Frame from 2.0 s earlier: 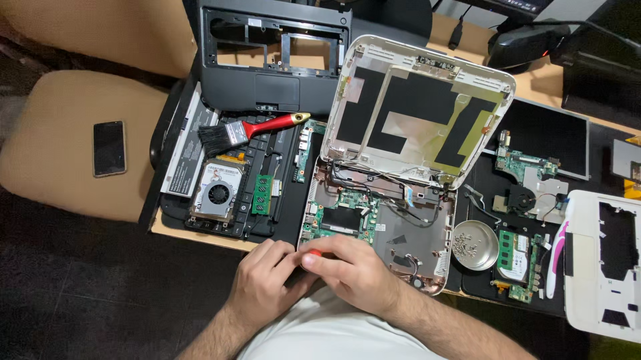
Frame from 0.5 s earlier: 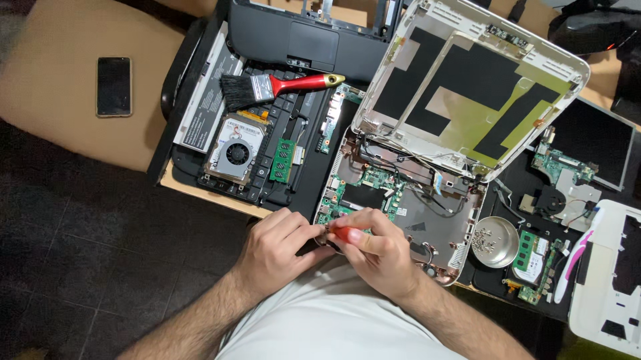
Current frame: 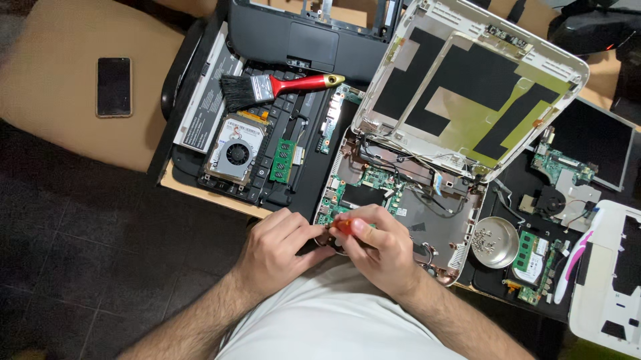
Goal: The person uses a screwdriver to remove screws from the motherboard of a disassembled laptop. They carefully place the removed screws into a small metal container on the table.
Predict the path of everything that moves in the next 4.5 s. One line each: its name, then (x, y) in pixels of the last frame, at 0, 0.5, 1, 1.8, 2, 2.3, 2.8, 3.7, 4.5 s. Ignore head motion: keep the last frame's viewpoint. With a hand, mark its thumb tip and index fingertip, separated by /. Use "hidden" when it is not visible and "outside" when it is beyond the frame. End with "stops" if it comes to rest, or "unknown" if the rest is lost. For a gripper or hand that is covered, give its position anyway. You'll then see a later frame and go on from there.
orange-red screwdriver: (343, 228) (341, 229) (339, 229) (339, 231) (418, 218) (465, 249) (486, 267) (548, 251) (564, 253)
left hand: (336, 247)/(323, 231) (338, 247)/(325, 231) (336, 247)/(321, 233) (338, 244)/(326, 232) (339, 243)/(329, 230) (353, 255)/(346, 238) (389, 234)/(388, 231) (375, 247)/(369, 224) (384, 247)/(373, 229)
right hand: (337, 230)/(356, 222) (342, 235)/(350, 228) (341, 235)/(350, 228) (338, 238)/(345, 235) (399, 227)/(452, 206) (452, 256)/(498, 230) (471, 272)/(520, 253) (532, 248)/(581, 253) (549, 248)/(601, 254)

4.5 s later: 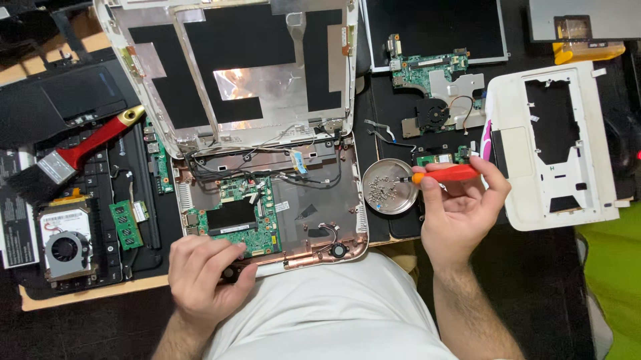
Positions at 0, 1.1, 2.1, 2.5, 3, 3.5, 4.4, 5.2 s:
orange-red screwdriver: (441, 175) (385, 225) (378, 236) (377, 233) (272, 250) (265, 249) (263, 251) (252, 262)
left hand: (255, 264)/(240, 250) (338, 237)/(333, 231) (337, 235)/(329, 234) (320, 249)/(307, 235) (243, 282)/(223, 274) (255, 274)/(245, 264) (258, 273)/(246, 264) (259, 271)/(249, 266)
right hand: (427, 176)/(471, 160) (373, 233)/(423, 213) (361, 244)/(413, 237) (363, 243)/(414, 230) (277, 263)/(284, 239) (273, 256)/(267, 242) (268, 259)/(262, 246) (263, 261)/(250, 266)

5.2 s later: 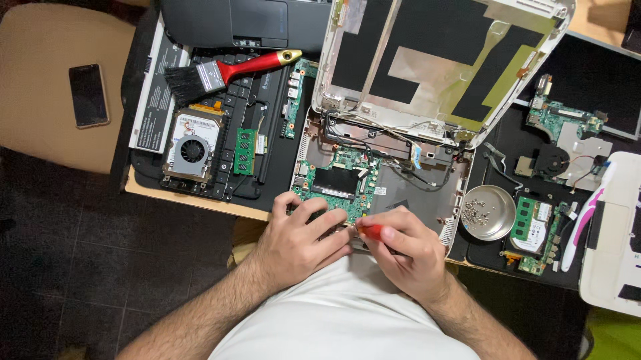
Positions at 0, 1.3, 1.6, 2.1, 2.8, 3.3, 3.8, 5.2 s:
orange-red screwdriver: (371, 231) (365, 238) (375, 238) (370, 236) (372, 236) (379, 234) (374, 230) (443, 270)
left hand: (355, 241)/(346, 233) (357, 250)/(350, 238) (357, 247)/(347, 237) (356, 250)/(351, 235) (356, 246)/(348, 235) (353, 243)/(349, 233) (353, 243)/(348, 233) (365, 248)/(362, 228)
right hand: (367, 234)/(386, 233) (371, 246)/(367, 241) (365, 240)/(383, 239) (372, 245)/(378, 237) (374, 242)/(378, 240) (368, 239)/(396, 240) (368, 234)/(388, 233) (420, 273)/(440, 254)

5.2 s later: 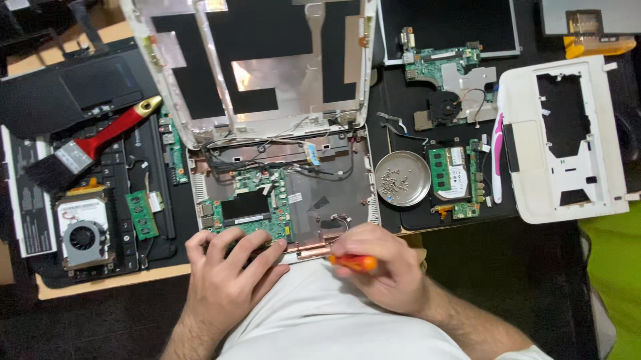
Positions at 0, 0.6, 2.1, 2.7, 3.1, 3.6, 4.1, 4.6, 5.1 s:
orange-red screwdriver: (354, 262) (432, 186) (433, 175) (443, 172) (343, 188) (340, 197) (338, 208) (330, 213) (331, 214)
left hand: (289, 264)/(280, 245) (288, 252)/(276, 232) (281, 243)/(255, 204) (289, 251)/(258, 210) (299, 234)/(279, 213) (287, 223)/(281, 219) (286, 225)/(273, 203) (293, 227)/(278, 201) (292, 226)/(277, 200)
right hand: (336, 273)/(343, 249) (422, 187)/(446, 178) (424, 174)/(446, 164) (437, 169)/(460, 160) (343, 190)/(355, 166) (337, 202)/(354, 177) (335, 214)/(352, 185) (332, 223)/(362, 202) (331, 223)/(359, 201)

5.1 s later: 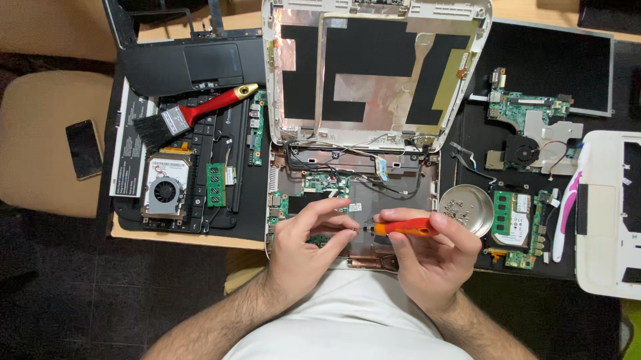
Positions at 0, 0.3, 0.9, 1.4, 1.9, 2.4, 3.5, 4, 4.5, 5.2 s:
orange-red screwdriver: (401, 228) (398, 229) (357, 186) (318, 161) (318, 161) (320, 160) (317, 160) (308, 161) (306, 162) (302, 161)
left hand: (353, 230)/(347, 202) (353, 228)/(347, 204) (325, 212)/(307, 191) stops
right hand: (397, 237)/(436, 223) (382, 238)/(428, 222) (342, 197)/(380, 162) (313, 168)/(326, 144) (314, 166)/(326, 145) (314, 169)/(331, 143) (314, 168)/(327, 144) (309, 168)/(311, 144) (300, 173)/(304, 152) (307, 169)/(297, 148)

